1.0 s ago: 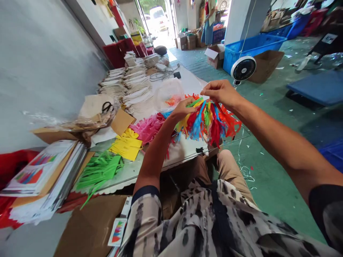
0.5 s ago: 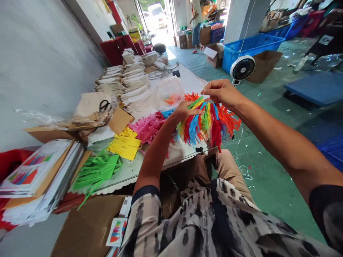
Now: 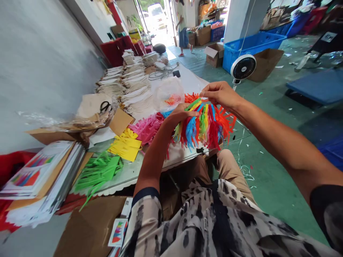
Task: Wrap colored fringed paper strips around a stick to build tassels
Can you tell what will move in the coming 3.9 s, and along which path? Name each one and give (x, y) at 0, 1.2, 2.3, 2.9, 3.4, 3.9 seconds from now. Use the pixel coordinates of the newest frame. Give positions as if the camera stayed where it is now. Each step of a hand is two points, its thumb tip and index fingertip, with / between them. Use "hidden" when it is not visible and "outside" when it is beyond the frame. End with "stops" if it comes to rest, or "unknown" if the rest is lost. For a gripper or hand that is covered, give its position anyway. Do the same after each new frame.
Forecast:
left hand: (201, 114)/(200, 112) (199, 113)/(201, 103) (196, 114)/(200, 107) (193, 111)/(197, 110) (191, 111)/(195, 109) (194, 109)/(195, 109)

